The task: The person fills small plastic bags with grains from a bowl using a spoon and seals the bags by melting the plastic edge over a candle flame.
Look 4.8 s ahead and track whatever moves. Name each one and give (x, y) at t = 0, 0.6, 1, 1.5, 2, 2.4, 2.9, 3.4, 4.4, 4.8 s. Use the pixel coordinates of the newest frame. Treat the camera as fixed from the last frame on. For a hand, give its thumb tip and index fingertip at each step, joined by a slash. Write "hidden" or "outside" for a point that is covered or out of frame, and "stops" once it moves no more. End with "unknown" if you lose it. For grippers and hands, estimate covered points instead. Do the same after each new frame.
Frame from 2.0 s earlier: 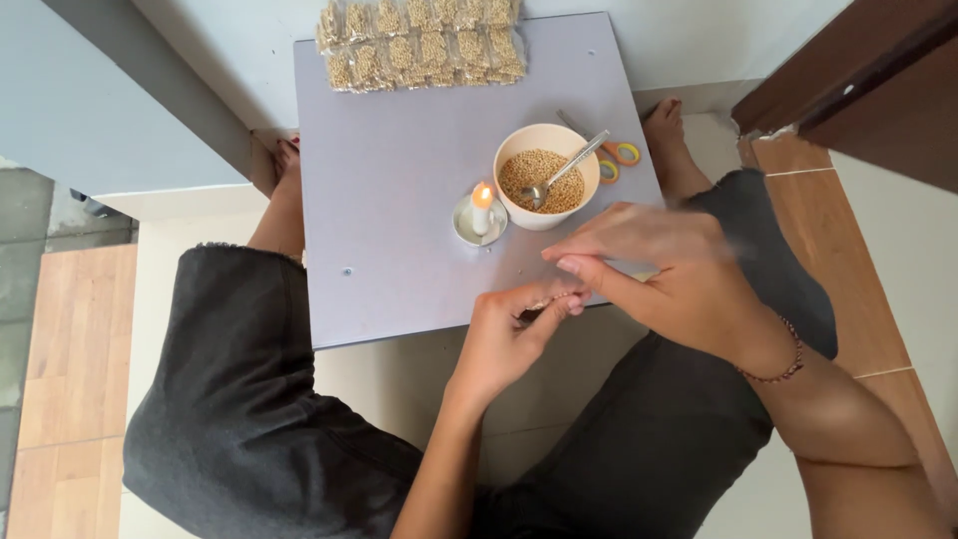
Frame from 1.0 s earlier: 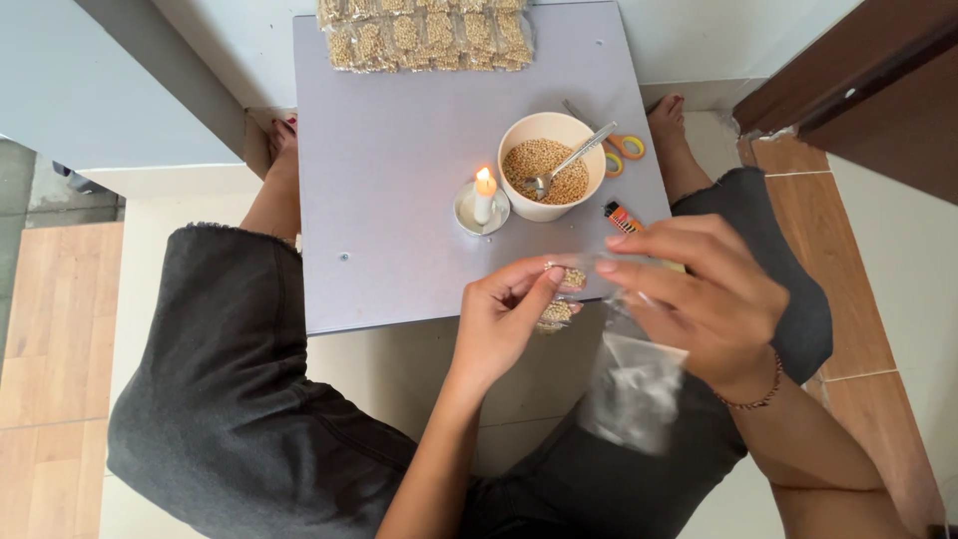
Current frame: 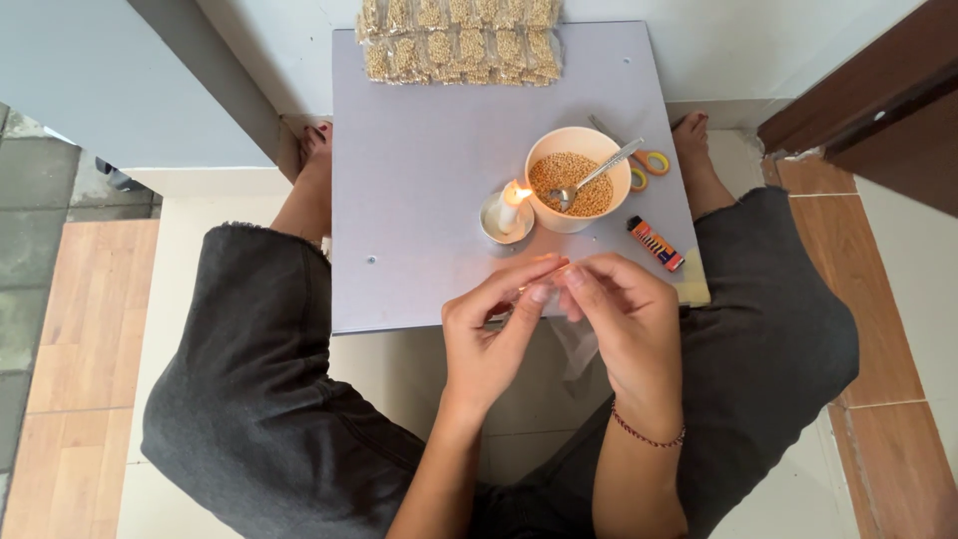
clear plastic bag strip with grain pockets: (554, 296) (546, 293) (552, 291) (568, 292) (557, 292) (544, 287) (519, 282) (504, 277) (486, 267) (487, 267)
left hand: (547, 285)/(557, 263) (527, 269)/(555, 261) (544, 274)/(553, 259) (549, 281)/(548, 267) (550, 275)/(549, 267) (531, 268)/(529, 257) (511, 253)/(506, 242) (488, 241)/(480, 230) (459, 226)/(439, 214) (465, 223)/(444, 211)
right hand: (568, 269)/(559, 275) (564, 270)/(568, 258) (569, 273)/(567, 254) (596, 272)/(592, 262) (579, 276)/(574, 257) (579, 262)/(573, 255) (550, 250)/(546, 245) (535, 238)/(531, 237) (504, 216)/(501, 219) (505, 215)/(504, 221)

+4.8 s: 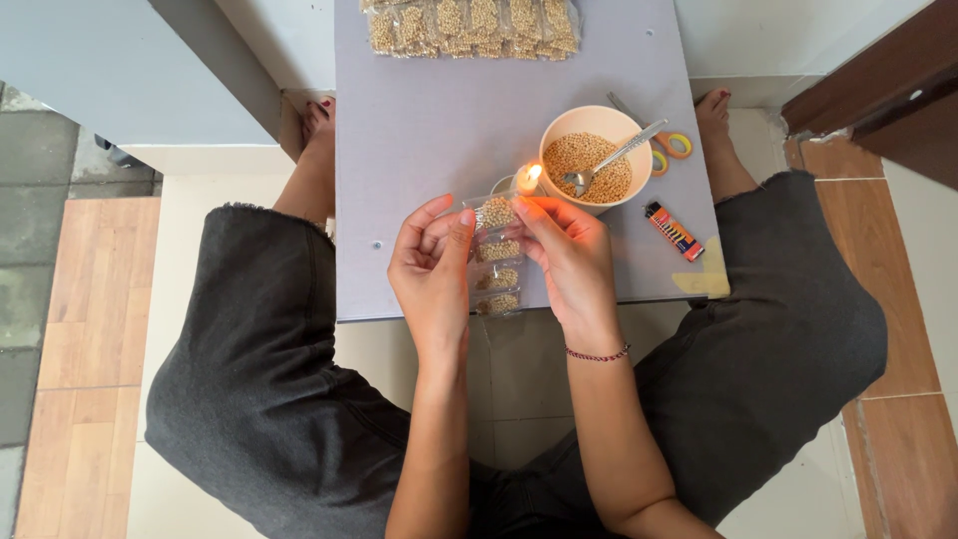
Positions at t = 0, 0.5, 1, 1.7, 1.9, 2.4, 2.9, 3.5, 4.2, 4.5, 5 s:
clear plastic bag strip with grain pockets: (497, 258) (503, 253) (511, 251) (528, 250) (532, 250) (541, 249) (549, 249) (533, 255) (532, 256) (535, 264) (532, 273)
left hand: (475, 212)/(452, 198) (480, 207)/(457, 196) (487, 204)/(465, 191) (507, 198)/(484, 185) (512, 195)/(486, 181) (519, 195)/(494, 178) (531, 196)/(502, 177) (509, 205)/(478, 186) (507, 207)/(478, 189) (507, 223)/(490, 207) (543, 232)/(538, 222)
right hand: (517, 203)/(515, 208) (520, 196)/(517, 205) (534, 196)/(529, 200) (556, 194)/(553, 196) (562, 193)/(557, 193) (574, 196)/(569, 195) (583, 196)/(577, 199) (561, 201)/(556, 199) (563, 201)/(560, 201) (570, 219)/(565, 216) (558, 233)/(553, 222)

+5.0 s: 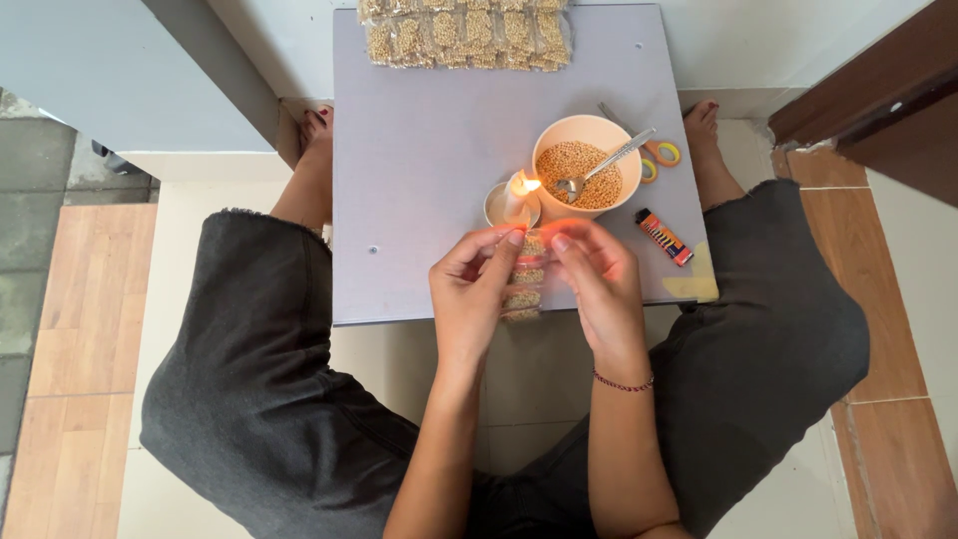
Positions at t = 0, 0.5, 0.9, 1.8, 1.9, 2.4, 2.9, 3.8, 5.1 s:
clear plastic bag strip with grain pockets: (527, 274) (539, 276) (533, 275) (528, 274) (525, 273) (513, 267) (504, 262) stops
left hand: (538, 234)/(533, 224) (543, 244)/(536, 226) (537, 234)/(532, 219) (523, 239)/(518, 229) (519, 238)/(516, 227) (490, 226)/(489, 216) (477, 216)/(479, 210) (476, 214)/(481, 210) (475, 222)/(481, 221)
right hand: (552, 235)/(547, 225) (563, 228)/(557, 227) (550, 234)/(550, 228) (559, 231)/(556, 224) (552, 234)/(550, 227) (532, 214)/(531, 215) (517, 204)/(519, 212) stops

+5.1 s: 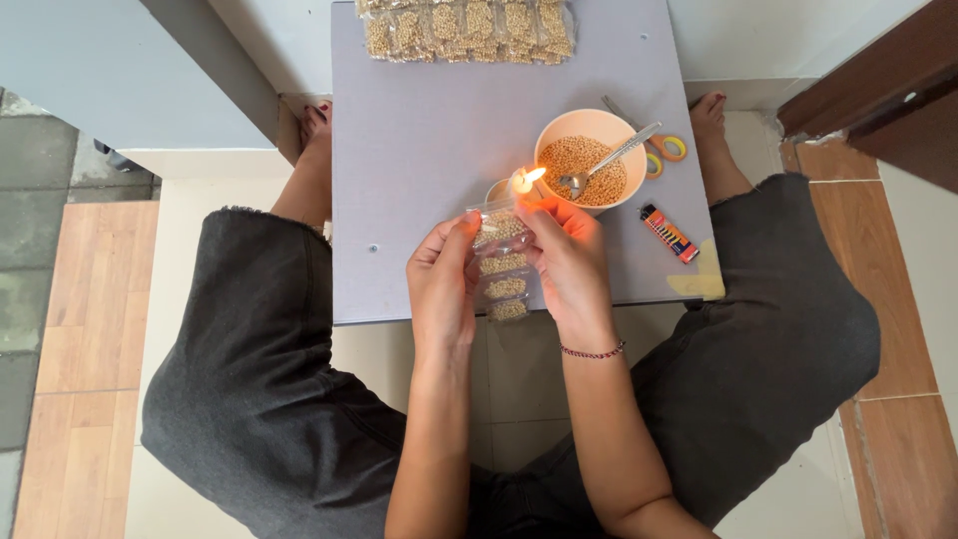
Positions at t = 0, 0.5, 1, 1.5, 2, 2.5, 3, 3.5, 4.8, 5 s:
clear plastic bag strip with grain pockets: (503, 262) (501, 267) (500, 268) (508, 265) (505, 263) (504, 260) (505, 258) (507, 257) (523, 254) (526, 254)
left hand: (474, 220)/(480, 220) (481, 222)/(487, 224) (480, 225)/(487, 224) (488, 223)/(484, 209) (480, 226)/(479, 219) (471, 220)/(474, 215) (477, 216)/(481, 214) (484, 210)/(488, 208) (505, 203)/(506, 204) (509, 201)/(512, 206)
right hand: (515, 204)/(521, 216) (522, 215)/(523, 216) (522, 223)/(521, 224) (528, 212)/(528, 218) (522, 211)/(525, 215) (516, 207)/(518, 217) (518, 201)/(522, 210) (524, 195)/(526, 204) (550, 201)/(549, 207) (556, 201)/(554, 205)

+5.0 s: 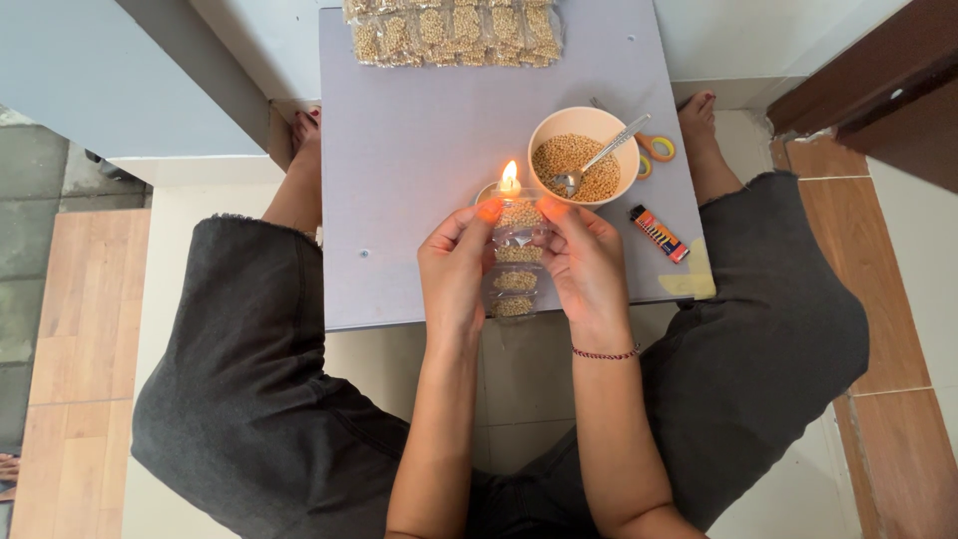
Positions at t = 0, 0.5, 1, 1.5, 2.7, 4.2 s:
clear plastic bag strip with grain pockets: (516, 256) (525, 257) (535, 259) (535, 271) (522, 279) (560, 271)
left hand: (498, 203)/(501, 208) (508, 203)/(511, 211) (522, 205)/(522, 219) (518, 232)/(522, 229) (510, 240)/(511, 242) (589, 286)/(583, 263)
right hand: (545, 203)/(543, 206) (555, 203)/(555, 206) (570, 207)/(569, 211) (569, 226)/(569, 227) (556, 258)/(559, 221) (601, 238)/(604, 234)

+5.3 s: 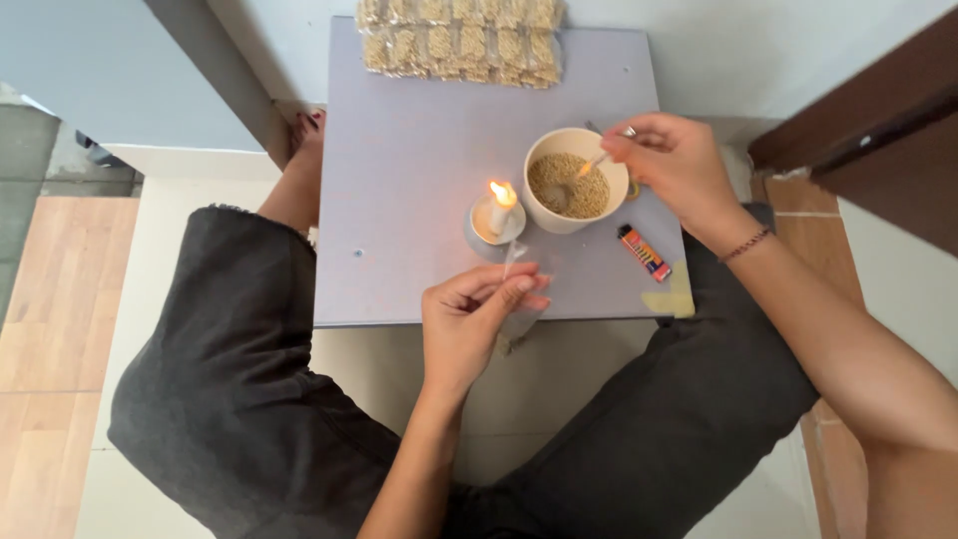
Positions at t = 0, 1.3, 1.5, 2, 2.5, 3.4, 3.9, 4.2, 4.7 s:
metal spoon: (590, 165) (615, 157) (617, 155) (624, 164) (606, 180) (591, 195) (592, 207) (617, 154) (597, 184)
left hand: (528, 282)/(532, 269) (543, 275)/(549, 265) (544, 273)/(549, 264) (544, 262)/(549, 257) (542, 264)/(546, 254) (533, 251)/(535, 240) (511, 244)/(538, 236) (525, 256)/(545, 258) (508, 267)/(540, 270)
right hand: (603, 143)/(603, 142) (644, 128)/(636, 137) (649, 123)/(640, 134) (651, 127)/(641, 143) (628, 142)/(616, 159) (607, 163)/(598, 172) (609, 183)/(605, 194) (647, 135)/(636, 142) (612, 256)/(607, 224)

